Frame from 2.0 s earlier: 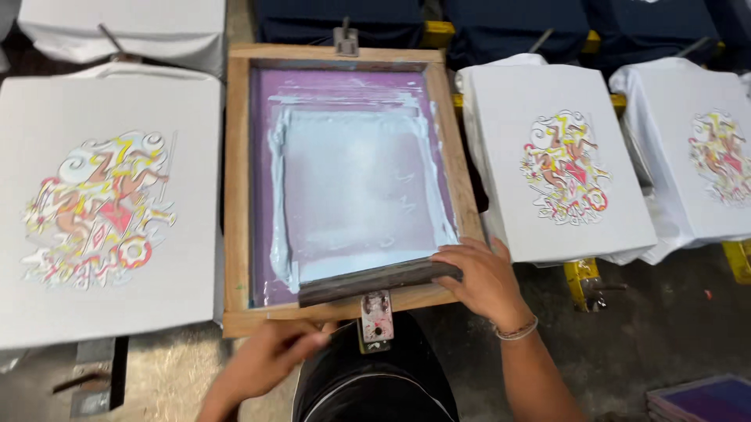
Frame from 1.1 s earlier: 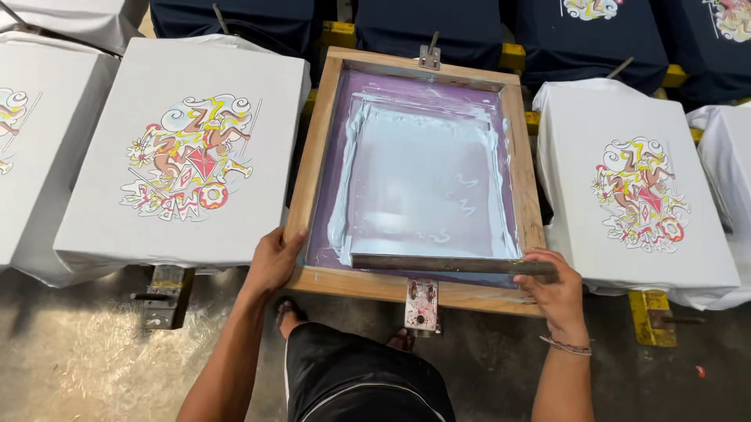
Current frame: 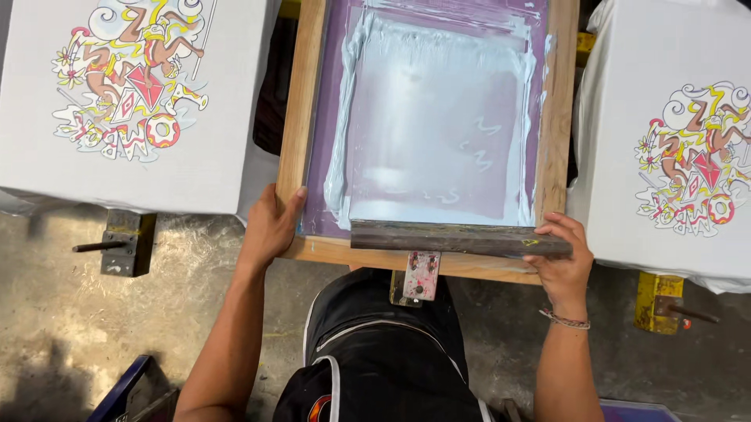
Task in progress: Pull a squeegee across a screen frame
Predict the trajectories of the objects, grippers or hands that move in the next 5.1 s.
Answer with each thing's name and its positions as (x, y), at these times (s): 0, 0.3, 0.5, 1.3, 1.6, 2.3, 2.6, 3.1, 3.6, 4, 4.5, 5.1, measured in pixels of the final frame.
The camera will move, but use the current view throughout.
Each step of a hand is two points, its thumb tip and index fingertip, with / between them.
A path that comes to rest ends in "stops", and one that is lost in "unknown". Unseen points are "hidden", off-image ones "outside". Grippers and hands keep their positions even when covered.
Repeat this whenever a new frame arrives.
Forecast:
long dark squeegee: (460, 240) (452, 234) (454, 190) outside (513, 107) (462, 12) (396, 42) (436, 18) (451, 70) (438, 110) (425, 218) (430, 187)
left hand: (304, 190)/(290, 199) (346, 200)/(317, 160) (410, 192)/(390, 176) outside (492, 48)/(498, 29) outside (346, 95)/(336, 95) (379, 58)/(372, 56) (385, 81)/(371, 70) (366, 110)/(358, 102) (377, 241)/(368, 235) (419, 304)/(395, 334)
right hand: (521, 252)/(541, 232) (524, 242)/(546, 225) (511, 212)/(522, 188) (537, 13)/outside (516, 173)/(539, 171) (493, 74)/(508, 64) (458, 6)/outside outside (509, 120)/(513, 109) (509, 130)/(510, 114) (493, 242)/(489, 213) (420, 197)/(388, 172)

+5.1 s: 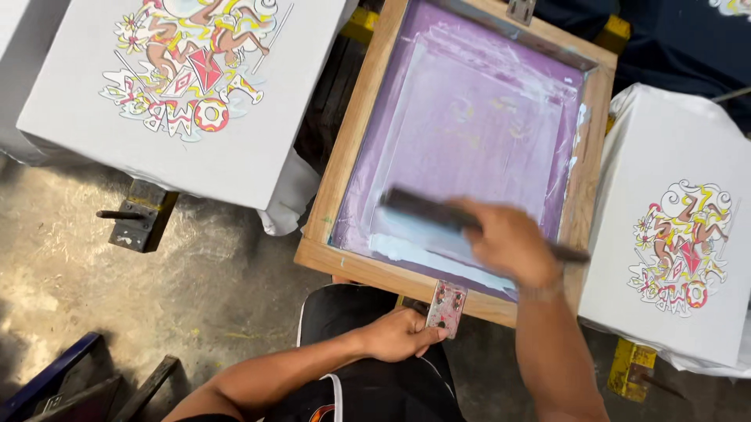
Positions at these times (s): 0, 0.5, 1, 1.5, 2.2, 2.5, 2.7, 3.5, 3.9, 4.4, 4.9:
wooden screen frame with purple mesh: (467, 147) (453, 151) (453, 159) (542, 200) (536, 178) (534, 166) (534, 166) (534, 166) (534, 166) (520, 170) (518, 167)
long dark squeegee: (481, 225) (468, 285) (484, 296) (581, 328) (567, 296) (558, 288) (571, 243) (597, 89) (547, 269) (564, 278) (569, 181)
left hand: (445, 332)/(416, 356) (425, 329)/(398, 351) (332, 206)/(318, 218) (443, 246)/(425, 241) (445, 222)/(421, 230) (473, 239)/(456, 204) (519, 238)/(518, 215) (546, 79)/(538, 56) (471, 246)/(491, 239) (515, 328)/(495, 344) (522, 335)/(492, 353)
right hand: (470, 232)/(442, 203) (468, 297)/(433, 265) (551, 320)/(571, 300) (650, 362)/(666, 350) (632, 321)/(640, 304) (614, 305)/(646, 296) (600, 266)/(638, 246) (629, 118)/(674, 108) (599, 298)/(620, 291) (553, 292)/(528, 258) (570, 195)/(535, 163)

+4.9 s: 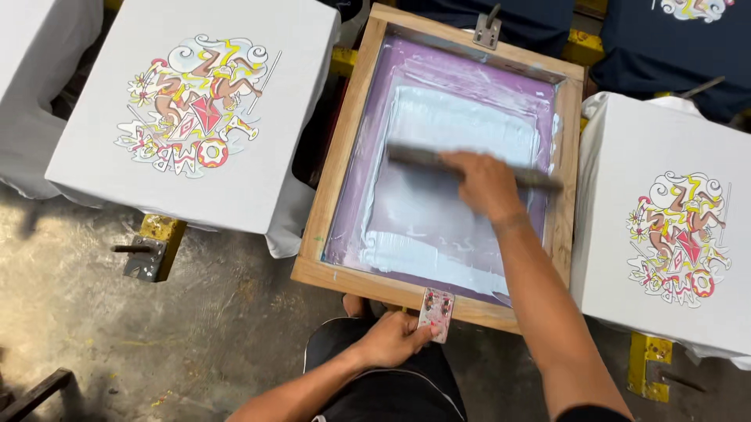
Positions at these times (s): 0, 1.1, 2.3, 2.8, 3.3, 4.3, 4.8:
wooden screen frame with purple mesh: (446, 164) (502, 179) (490, 168) (490, 168) (490, 168) (493, 154) (487, 156)
long dark squeegee: (473, 169) (550, 302) (541, 271) (542, 109) (532, 148) (538, 193) (518, 275)
left hand: (439, 329)/(411, 351) (392, 230)/(377, 237) (493, 271)/(487, 239) (488, 102)/(476, 88) (468, 138)/(468, 129) (509, 322)/(483, 345) (476, 327)/(449, 332)
right hand: (476, 182)/(439, 155) (615, 342)/(636, 328) (577, 295)/(605, 274) (585, 130)/(626, 106) (569, 165)/(608, 153) (538, 202)/(505, 175) (520, 293)/(506, 259)

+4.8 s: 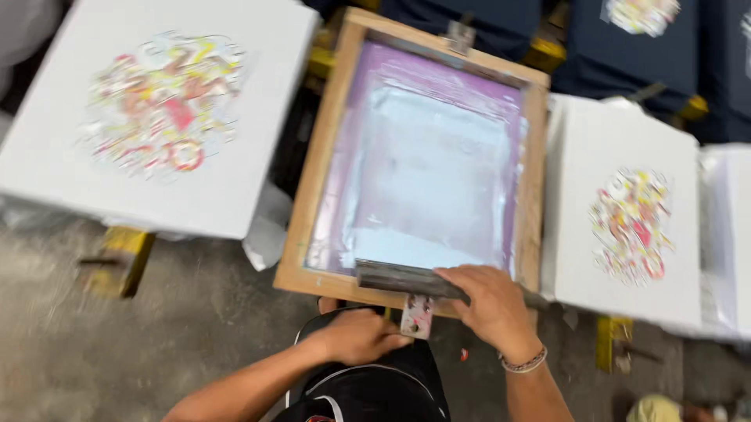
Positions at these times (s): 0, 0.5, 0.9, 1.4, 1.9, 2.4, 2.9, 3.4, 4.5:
wooden screen frame with purple mesh: (422, 164) (433, 187) (493, 186) (473, 167) (466, 168) (466, 168) (466, 168) (466, 168) (466, 176)
long dark squeegee: (448, 285) (471, 308) (526, 299) (506, 281) (497, 271) (510, 90) (498, 147) (483, 266) (497, 291)
left hand: (408, 342)/(384, 348) (319, 242)/(305, 251) (386, 225)/(370, 225) (395, 243)/(362, 231) (451, 279)/(439, 239) (463, 86)/(452, 68) (448, 138)/(436, 124) (483, 317)/(466, 310) (450, 348)/(426, 348)
right hand: (452, 302)/(436, 269) (542, 330)/(562, 304) (587, 330)/(606, 314) (564, 296)/(581, 287) (543, 287)/(572, 268) (541, 112)/(573, 98) (536, 162)/(560, 153) (542, 290)/(554, 269) (503, 304)/(492, 278)

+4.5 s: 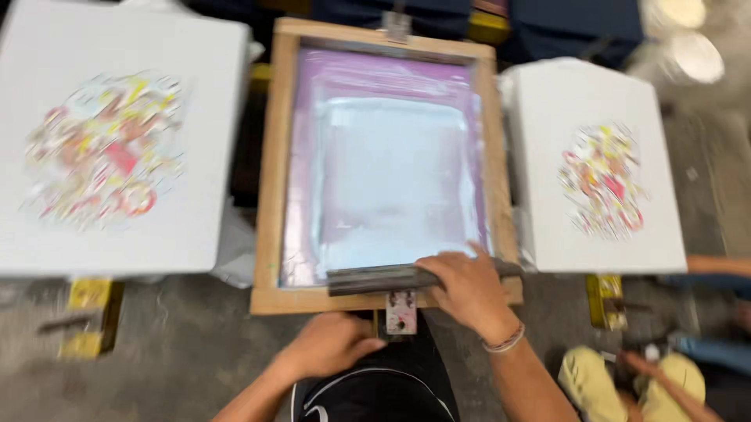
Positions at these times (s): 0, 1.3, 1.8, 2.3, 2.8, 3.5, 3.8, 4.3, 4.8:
wooden screen frame with purple mesh: (385, 166) (656, 152) (676, 147) (672, 146) (712, 143) (722, 131) stops
long dark squeegee: (422, 277) (745, 256) (746, 244) (722, 247) (717, 260) (740, 181) (680, 54) (677, 57) outside
left hand: (382, 344)/(362, 348) (628, 227)/(591, 239) (633, 203)/(609, 222) (602, 206)/(570, 224) (664, 230)/(646, 216) (683, 190)/(681, 175) (634, 51)/(633, 31) (627, 42)/(628, 19) (744, 154)/(733, 139)
right hand: (431, 289)/(415, 264) outside outside outside outside outside (716, 81)/(719, 68) (723, 100)/(721, 88) outside

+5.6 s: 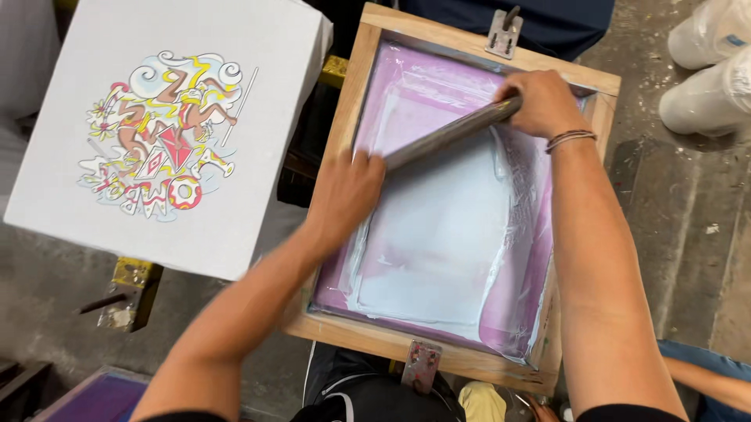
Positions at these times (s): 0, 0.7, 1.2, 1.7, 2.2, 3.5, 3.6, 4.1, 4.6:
wooden screen frame with purple mesh: (452, 197) (452, 197) (452, 197) (452, 197) (452, 197) (442, 223) (439, 220) (443, 225) (446, 226)
long dark squeegee: (444, 137) (480, 116) (450, 280) (460, 215) (437, 323) (427, 320) (429, 315) (433, 318) (437, 316)
left hand: (369, 172)/(371, 171) (397, 134)/(404, 125) (364, 276)/(363, 263) (381, 199)/(377, 194) (352, 311)/(358, 296) (293, 236)/(282, 252) (293, 232)/(283, 245) (367, 394)/(367, 380) (382, 387)/(370, 398)
right hand: (509, 113)/(496, 104) (540, 98)/(534, 87) (525, 304)/(517, 286) (540, 250)/(533, 230) (503, 359)/(508, 336) (512, 365)/(522, 335) (518, 363)/(527, 335) (518, 361)/(517, 334) (513, 360)/(529, 339)

